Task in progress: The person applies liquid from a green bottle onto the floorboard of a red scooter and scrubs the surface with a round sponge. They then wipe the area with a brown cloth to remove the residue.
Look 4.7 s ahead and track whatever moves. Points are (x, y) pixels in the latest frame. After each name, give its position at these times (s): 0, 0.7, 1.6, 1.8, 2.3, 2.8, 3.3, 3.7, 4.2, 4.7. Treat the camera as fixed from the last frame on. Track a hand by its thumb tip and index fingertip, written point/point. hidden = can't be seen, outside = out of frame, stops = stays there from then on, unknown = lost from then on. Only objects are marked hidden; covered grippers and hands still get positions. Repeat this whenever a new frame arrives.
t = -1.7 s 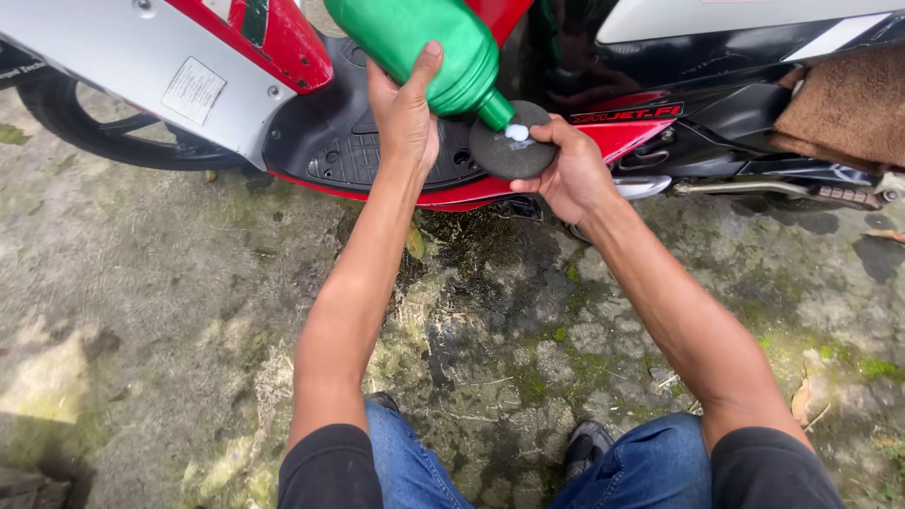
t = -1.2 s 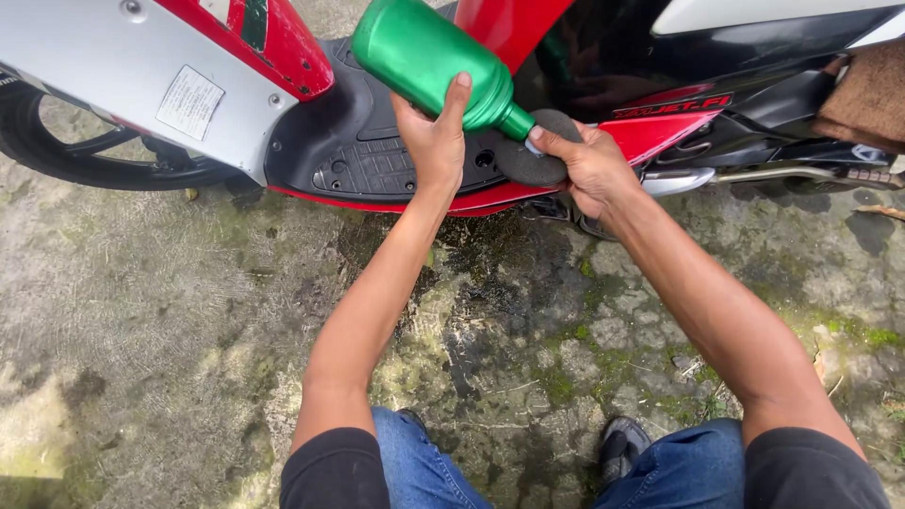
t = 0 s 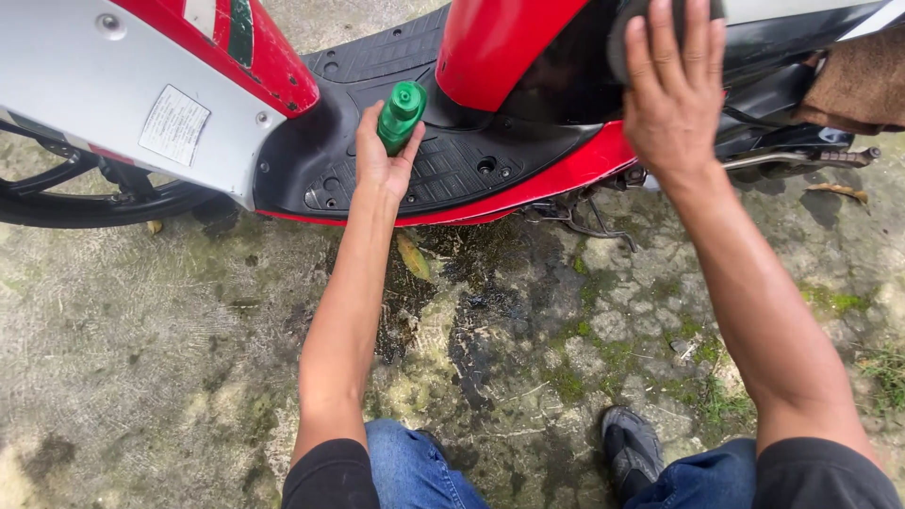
green plastic bottle: (399, 119) (455, 224) (491, 297) (488, 293) (482, 292) (478, 294) (463, 286) stops
round dark gray sponge: (662, 38) (574, 131) (635, 162) (562, 207) (614, 166) (549, 183) (537, 203) (492, 216) (516, 170) (515, 162)
left hand: (376, 103)/(388, 103) (444, 194)/(463, 189) (480, 279)/(489, 289) (480, 271)/(485, 286) (474, 270)/(479, 278) (470, 311)/(469, 276) (457, 302)/(457, 272) (431, 280)/(425, 274) (472, 210)/(475, 183) (511, 206)/(504, 160)
right hand: (635, 68)/(628, 17) (567, 157)/(544, 136) (620, 169)/(603, 163) (559, 214)/(533, 204) (605, 176)/(594, 154) (544, 185)/(528, 181) (535, 218)/(511, 203) (503, 226)/(479, 217) (507, 192)/(502, 161) (505, 191)/(506, 145)

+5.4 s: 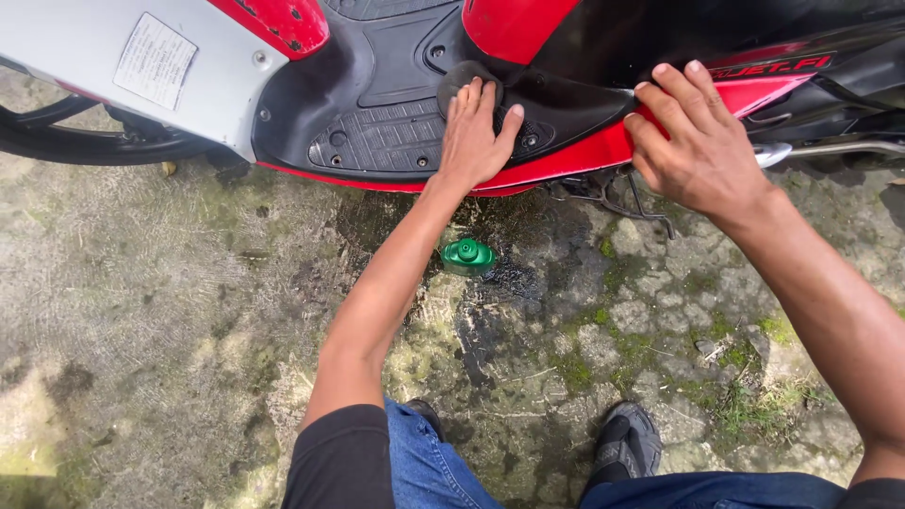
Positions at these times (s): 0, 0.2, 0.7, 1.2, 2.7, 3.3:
round dark gray sponge: (468, 91) (477, 91) (485, 83) (510, 78) (524, 79) (523, 72)
left hand: (514, 109)/(488, 84) (502, 120)/(504, 86) (489, 86)/(498, 83) (506, 100)/(496, 69) (528, 106)/(525, 72) (523, 84)/(531, 63)
right hand: (635, 134)/(634, 109) (631, 146)/(627, 112) (630, 153)/(625, 104) (618, 154)/(613, 110) (604, 162)/(598, 119) (607, 161)/(599, 119)

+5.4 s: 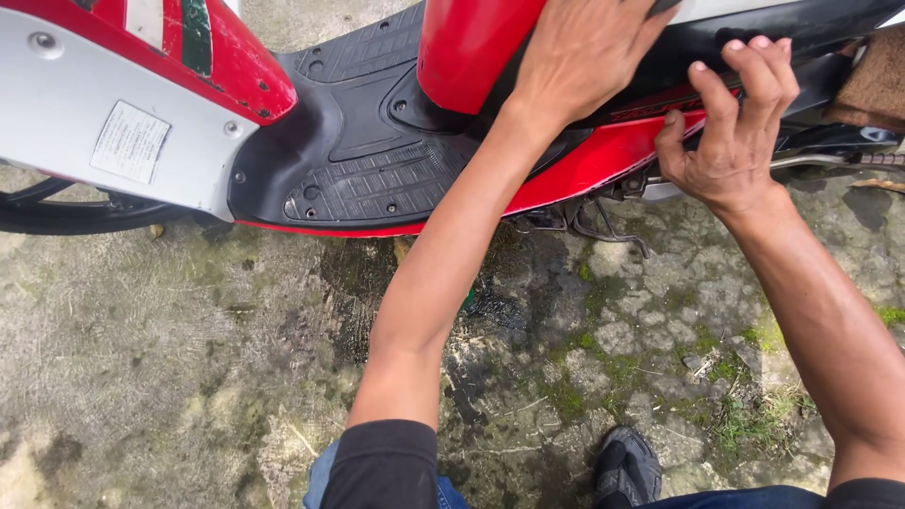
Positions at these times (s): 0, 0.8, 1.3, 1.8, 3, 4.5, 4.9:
round dark gray sponge: hidden hidden hidden hidden (454, 142) (447, 176) (383, 161)
right hand: (682, 104)/(693, 66) (659, 117)/(662, 81) (662, 123)/(659, 87) (661, 118)/(659, 82) (626, 124)/(619, 92) (515, 218)/(488, 188) (512, 223)/(483, 193)

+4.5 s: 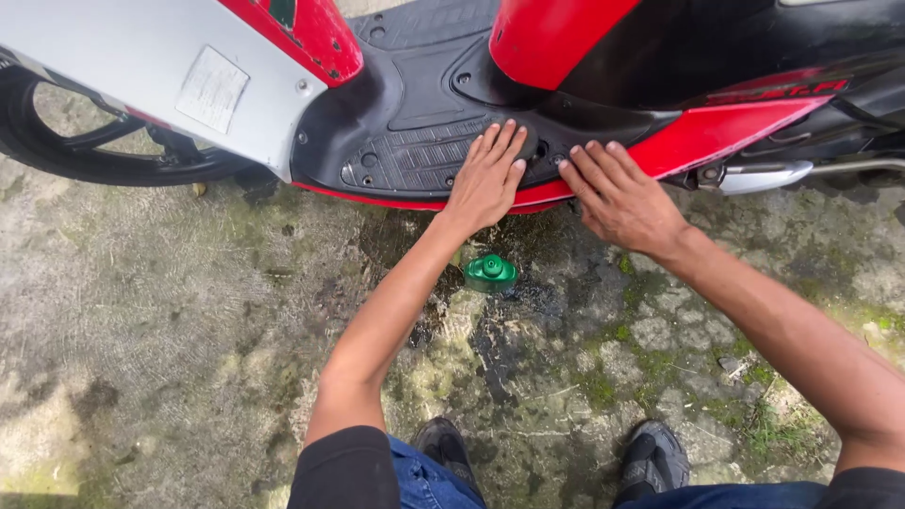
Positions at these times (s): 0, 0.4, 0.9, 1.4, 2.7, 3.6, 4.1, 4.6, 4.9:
round dark gray sponge: (509, 146) (442, 126) (388, 131) (386, 144) (408, 191) (567, 159) (438, 123) (381, 122) (432, 124)
left hand: (516, 161)/(517, 128) (466, 142)/(465, 116) (407, 140)/(397, 118) (404, 155)/(396, 130) (417, 217)/(427, 184) (575, 193)/(576, 147) (463, 137)/(456, 106) (400, 132)/(386, 112) (441, 134)/(435, 108)
right hand: (584, 192)/(562, 159) (579, 198)/(555, 163) (581, 191)/(557, 159) (572, 194)/(555, 161) (572, 185)/(561, 165) (621, 167)/(610, 145) (621, 170)/(609, 146) (602, 173)/(590, 148) (585, 177)/(576, 154)

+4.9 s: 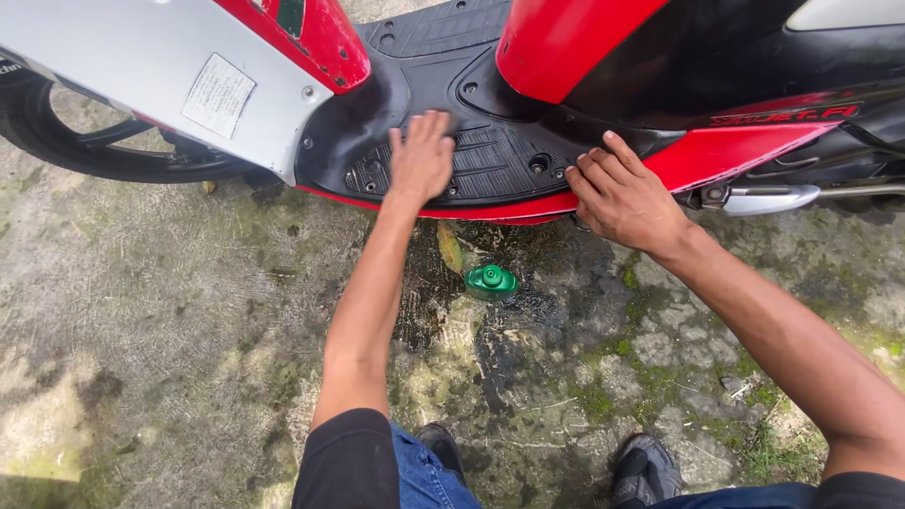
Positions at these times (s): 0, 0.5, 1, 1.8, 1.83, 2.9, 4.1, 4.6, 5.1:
round dark gray sponge: (431, 131) (352, 167) (459, 194) (460, 170) (449, 170) (305, 144) (303, 176) (297, 150) (352, 102)
left hand: (440, 142)/(435, 116) (378, 176)/(356, 159) (471, 217)/(475, 176) (410, 215)/(391, 166) (410, 215)/(392, 167) (290, 216)/(276, 182) (283, 216)/(276, 190) (286, 215)/(275, 189) (300, 213)/(290, 182)
right hand: (578, 188)/(569, 165) (560, 184)/(561, 163) (491, 228)/(466, 171) (451, 194)/(440, 163) (438, 192)/(427, 165) (312, 165)/(303, 141) (300, 202)/(292, 197) (297, 173)/(281, 144) (347, 127)/(350, 98)

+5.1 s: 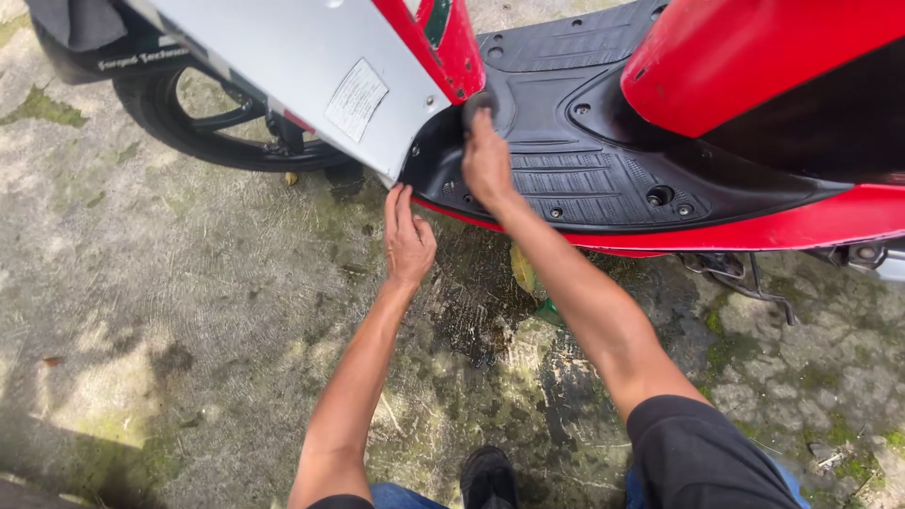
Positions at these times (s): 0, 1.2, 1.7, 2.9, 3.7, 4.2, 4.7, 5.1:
round dark gray sponge: (481, 113) (418, 182) (493, 108) (519, 166) (640, 229) (478, 213) (536, 234) (510, 209)
left hand: (416, 219)/(414, 187) (410, 218)/(402, 182) (467, 213)/(456, 183) (475, 220)/(463, 184) (470, 232)/(481, 191) (434, 240)/(448, 194) (446, 237)/(450, 192) (449, 234)/(456, 191)
right hand: (471, 138)/(478, 109) (424, 191)/(413, 191) (489, 133)/(484, 101) (532, 177)/(508, 154) (658, 256)/(616, 243) (493, 240)/(469, 226) (558, 254)/(518, 244) (521, 231)/(488, 217)

